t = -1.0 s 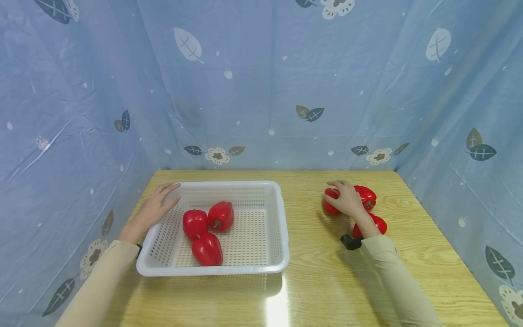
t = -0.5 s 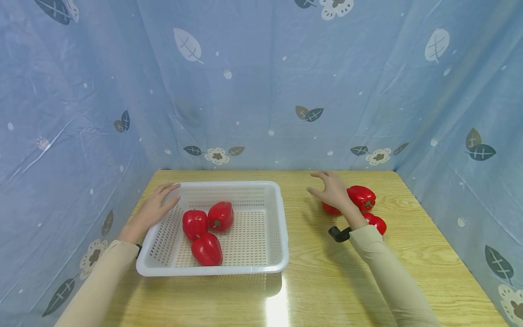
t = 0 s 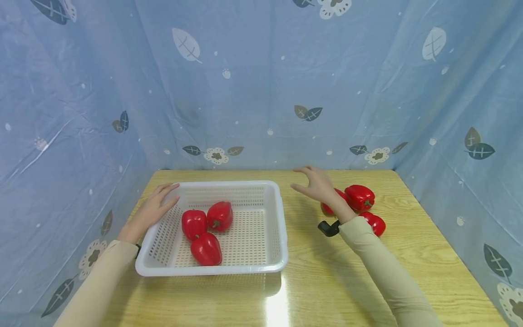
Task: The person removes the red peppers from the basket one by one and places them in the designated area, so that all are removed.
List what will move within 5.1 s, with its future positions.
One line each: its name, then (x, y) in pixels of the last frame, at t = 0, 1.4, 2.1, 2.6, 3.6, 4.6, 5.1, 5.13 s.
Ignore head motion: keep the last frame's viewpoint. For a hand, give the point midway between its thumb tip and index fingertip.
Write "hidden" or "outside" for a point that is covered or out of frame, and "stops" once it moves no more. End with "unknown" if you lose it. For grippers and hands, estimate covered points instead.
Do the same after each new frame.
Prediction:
red bell pepper: (220, 216) (220, 216) (220, 216) (220, 216) (220, 217) (219, 210) (225, 202) (227, 201)
right hand: (294, 179) (237, 182) (221, 203) (217, 214) (216, 216) (215, 209) (222, 200) (223, 200)

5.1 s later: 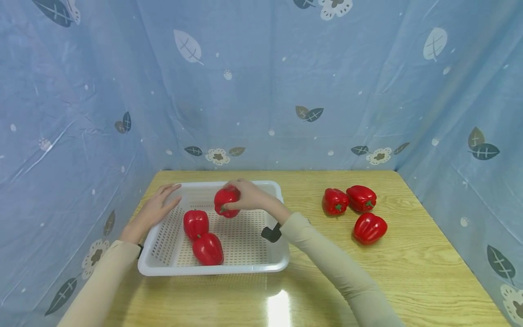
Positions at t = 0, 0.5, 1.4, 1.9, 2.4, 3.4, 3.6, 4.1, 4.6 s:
red bell pepper: (228, 202) (239, 194) (267, 185) (284, 186) (301, 195) (326, 225) (329, 227) (332, 229) (333, 228)
right hand: (224, 200) (236, 191) (267, 181) (285, 182) (303, 192) (327, 223) (329, 225) (334, 227) (336, 223)

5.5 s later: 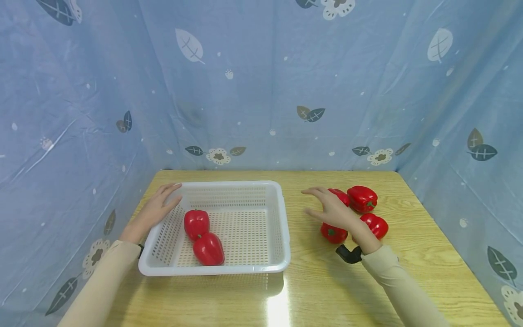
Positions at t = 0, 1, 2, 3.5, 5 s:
red bell pepper: (208, 249) (208, 249) (208, 249) (209, 249) (219, 232)
right hand: (305, 203) (255, 196) (211, 215) (206, 254) (219, 235)

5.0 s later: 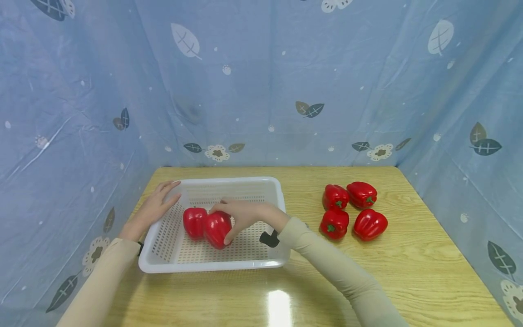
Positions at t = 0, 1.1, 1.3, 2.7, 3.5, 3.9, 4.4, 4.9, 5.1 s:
red bell pepper: (218, 230) (239, 207) (245, 202) (300, 190) (306, 198) stops
right hand: (217, 232) (241, 207) (247, 202) (303, 187) (308, 197) (307, 195) (305, 190) (294, 182) (288, 178)

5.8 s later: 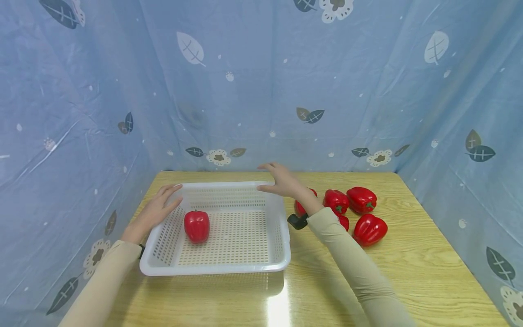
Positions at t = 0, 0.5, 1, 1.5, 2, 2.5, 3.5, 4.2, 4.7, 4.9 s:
right hand: (258, 178) (240, 183) (227, 191) (215, 201) (207, 207) (197, 214) (189, 224) (188, 229) (190, 229) (192, 226)

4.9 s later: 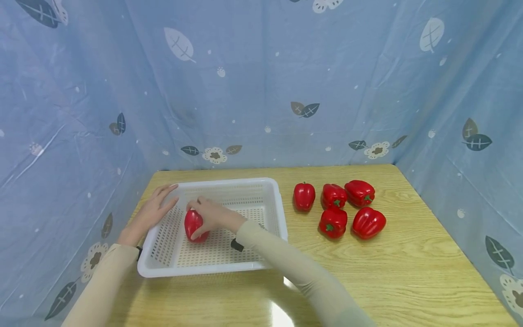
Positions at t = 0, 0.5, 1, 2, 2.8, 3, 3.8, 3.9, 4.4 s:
red bell pepper: (196, 225) (198, 220) (205, 217) (219, 207) (237, 197) (243, 195) (264, 197) (266, 197) (281, 198)
right hand: (188, 226) (190, 219) (197, 216) (213, 206) (233, 194) (239, 193) (261, 194) (264, 193) (280, 194)

